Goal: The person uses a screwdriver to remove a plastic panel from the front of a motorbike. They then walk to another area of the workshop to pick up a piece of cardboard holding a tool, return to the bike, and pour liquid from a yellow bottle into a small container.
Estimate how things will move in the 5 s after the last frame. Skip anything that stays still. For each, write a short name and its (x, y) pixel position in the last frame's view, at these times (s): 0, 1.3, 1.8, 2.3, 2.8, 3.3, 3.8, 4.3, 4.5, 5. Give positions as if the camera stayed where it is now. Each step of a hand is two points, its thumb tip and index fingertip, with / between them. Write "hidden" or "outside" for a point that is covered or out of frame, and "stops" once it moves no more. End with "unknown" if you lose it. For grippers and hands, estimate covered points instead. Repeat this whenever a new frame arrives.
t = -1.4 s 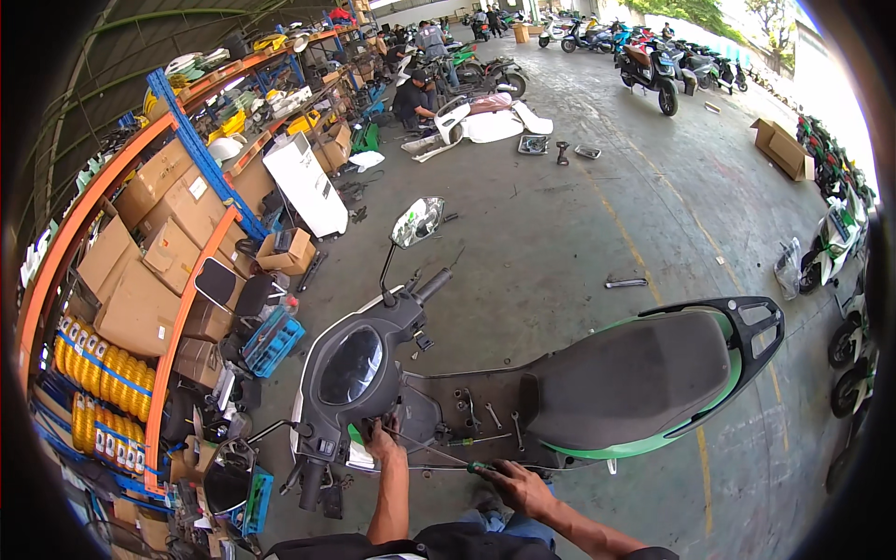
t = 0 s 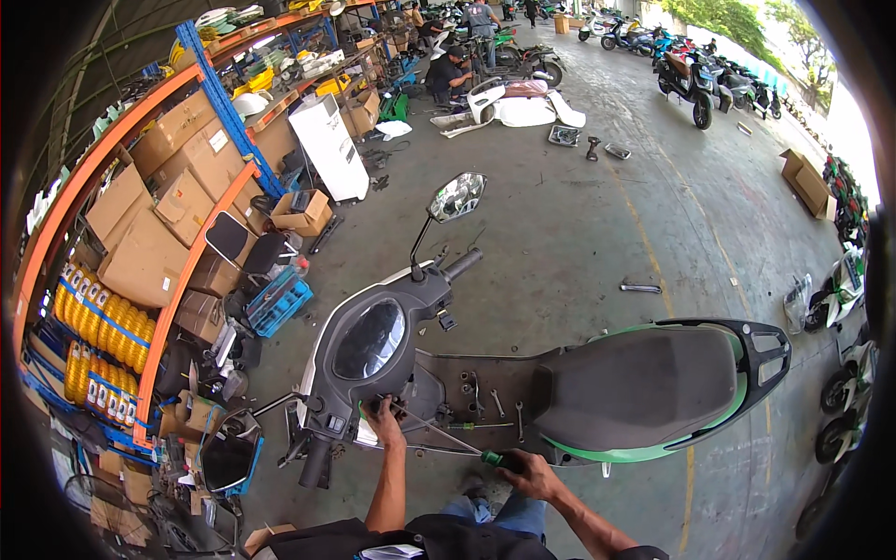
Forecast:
long green-handled screwdriver: (465, 445) (464, 448) (455, 447) (460, 451) (502, 456) (534, 460) (550, 454) (549, 458) (557, 458) (560, 464)
left hand: (388, 399)/(368, 396) (385, 403)/(367, 398) (380, 400)/(374, 400) (377, 398)/(373, 399) (372, 398)/(367, 399) (372, 403)/(365, 402) (371, 402)/(363, 402) (371, 404)/(367, 404) (402, 421)/(397, 422) (453, 413)/(448, 415)
right hand: (499, 478)/(501, 456) (502, 475)/(502, 455) (498, 481)/(498, 461) (511, 483)/(508, 462) (547, 487)/(547, 469) (571, 483)/(573, 469) (581, 474)/(584, 462) (580, 474)/(581, 464) (585, 475)/(587, 465) (588, 481)/(591, 474)

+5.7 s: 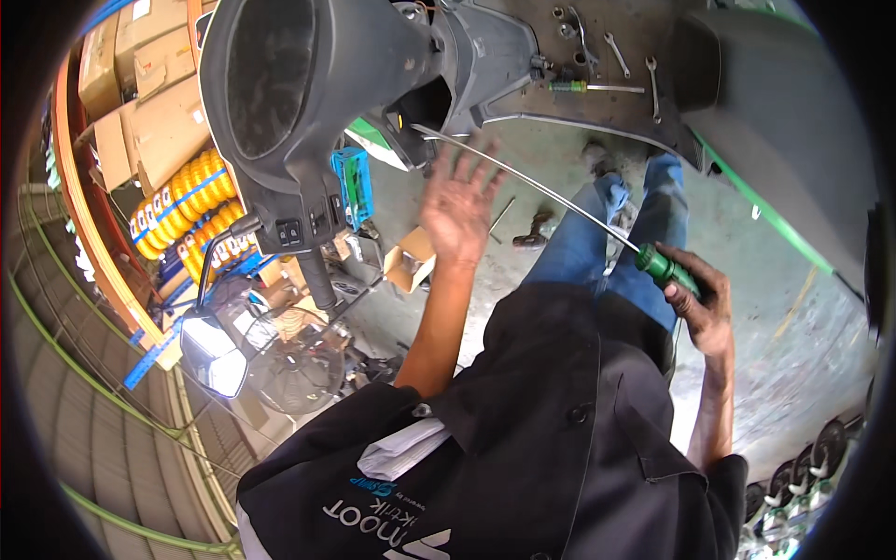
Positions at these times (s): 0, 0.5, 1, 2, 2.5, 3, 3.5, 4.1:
long green-handled screwdriver: (574, 209) (501, 238) (501, 243) (497, 262) (494, 257) (490, 244) (491, 244) (505, 238)
left hand: (441, 161)/(455, 133) (346, 163)/(337, 145) (348, 164)/(346, 148) (342, 167)/(345, 151) (338, 167)/(339, 153) (339, 158)/(336, 147) (348, 161)/(347, 152) (356, 166)/(356, 158)
right hand: (664, 288)/(660, 252) (576, 314)/(575, 275) (583, 320)/(579, 286) (569, 347)/(579, 294) (563, 341)/(556, 293) (554, 361)/(555, 299) (594, 338)/(604, 287) (611, 339)/(615, 295)

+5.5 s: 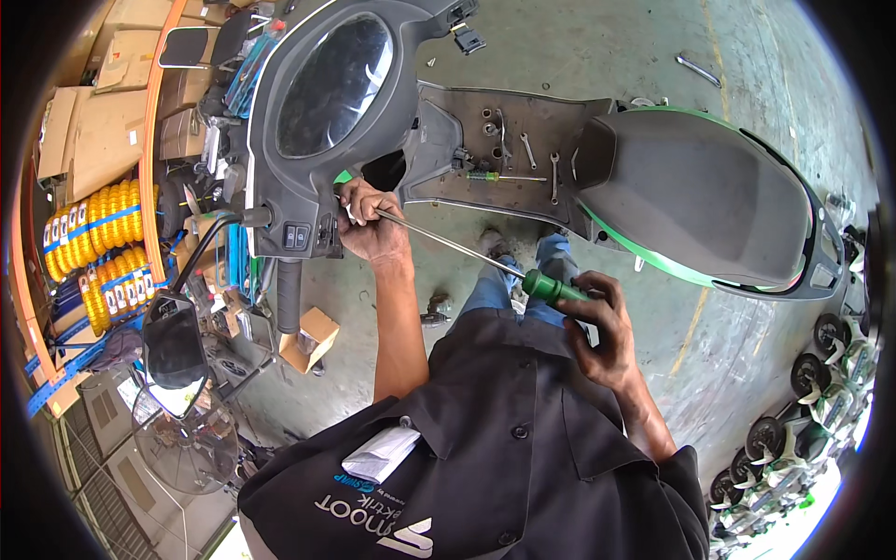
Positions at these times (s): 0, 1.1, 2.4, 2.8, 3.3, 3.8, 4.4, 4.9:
long green-handled screwdriver: (476, 255) (479, 254) (482, 240) (545, 242) (544, 183) (533, 158) hidden hidden
left hand: (339, 208)/(343, 204) (342, 201)/(343, 205) (361, 200)/(375, 191) (431, 176)/(441, 177) (484, 155)/(475, 160) (320, 313)/(331, 298) (345, 293)/(307, 281) (292, 266)/(296, 226)
right hand: (563, 329)/(572, 277) (564, 311)/(565, 274) (559, 300)/(566, 265) (597, 305)/(605, 288) (561, 230)/(571, 219) (559, 206)/(559, 188) (380, 230)/(365, 231) (371, 271)/(379, 259)

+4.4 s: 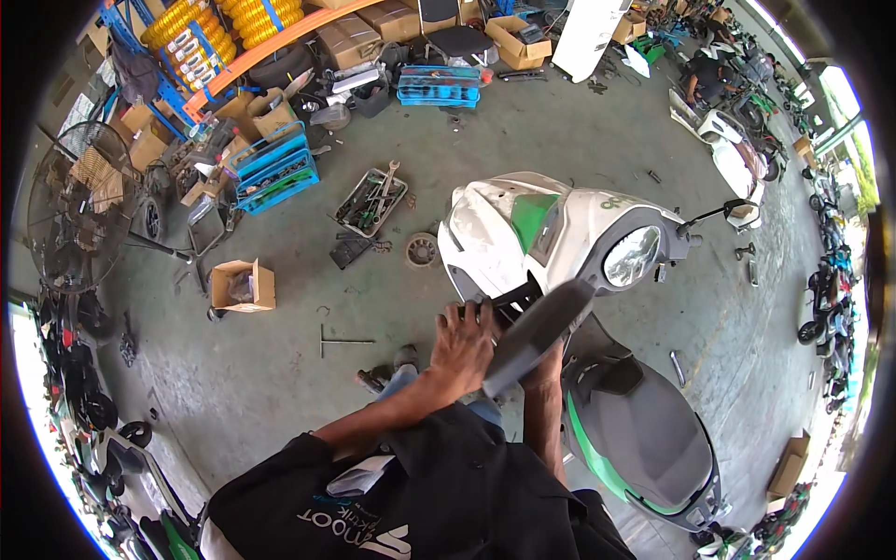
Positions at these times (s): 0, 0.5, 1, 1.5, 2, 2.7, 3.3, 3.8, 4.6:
white Grab headlight cover panel: (595, 217) (595, 217) (581, 225) (582, 232) (554, 199) (540, 207) (493, 211) (493, 210) (515, 177)
left hand: (500, 337)/(483, 302) (524, 293)/(510, 263) (647, 189)/(641, 178) (678, 203)/(669, 203) (672, 182)/(672, 196) (634, 206)/(657, 191) (534, 199)/(551, 179) (520, 170)/(515, 154) (558, 313)/(578, 292)
right hand: (547, 324)/(527, 312) (545, 345)/(537, 339) (533, 381)/(557, 386) (551, 374)/(548, 369) (522, 316)/(520, 316) (497, 315)/(495, 301) (487, 299)/(480, 298) (522, 346)/(541, 372) (528, 339)/(522, 376)

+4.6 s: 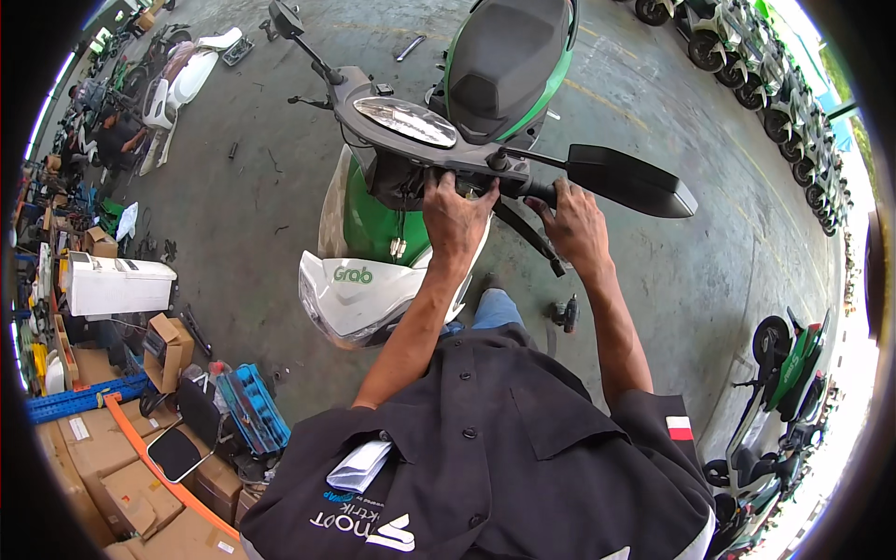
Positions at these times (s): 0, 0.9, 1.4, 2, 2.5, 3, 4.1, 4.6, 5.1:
black brake lever: (529, 235) (529, 235) (520, 226) (521, 214) (520, 217) (521, 215) hidden hidden hidden
left hand: (497, 184)/(462, 172) (484, 185)/(447, 174) (478, 195)/(448, 177) (474, 212)/(449, 189) (475, 214)/(452, 190) (472, 213)/(449, 189) (553, 223)/(539, 212) (543, 163)/(535, 171) (501, 181)/(512, 184)
right hand: (530, 202)/(559, 193) (528, 202)/(558, 189) (525, 243)/(555, 173) (539, 237)/(553, 178) (536, 232)/(553, 178) (539, 228)/(554, 179) (528, 232)/(525, 193) (588, 190)/(569, 162) (646, 135)/(641, 136)

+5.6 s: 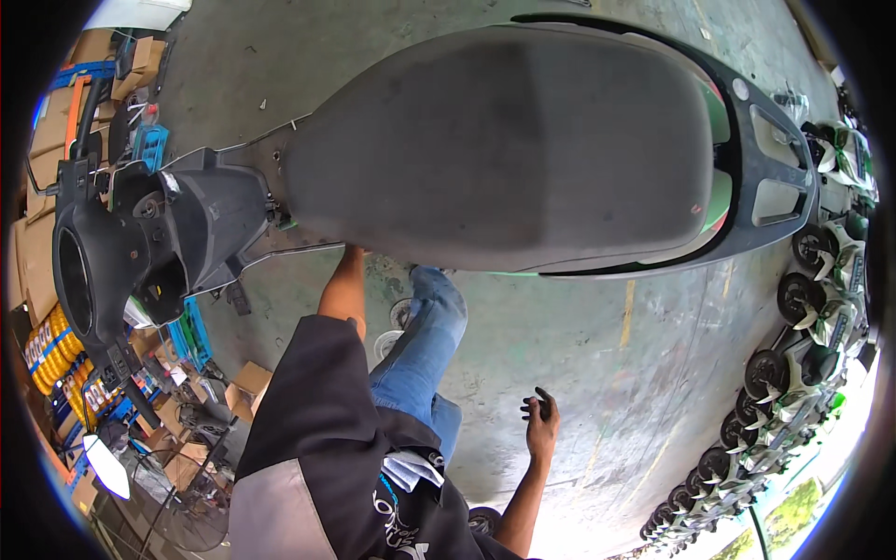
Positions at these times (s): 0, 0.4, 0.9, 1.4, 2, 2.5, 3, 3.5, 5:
left hand: (370, 216)/(360, 215) (385, 259)/(373, 252) (607, 251)/(596, 248) (676, 111)/(672, 113) outside unknown
right hand: (534, 398)/(537, 389) (586, 422)/(583, 417) (762, 281)/(754, 290) (786, 195)/(780, 199) unknown

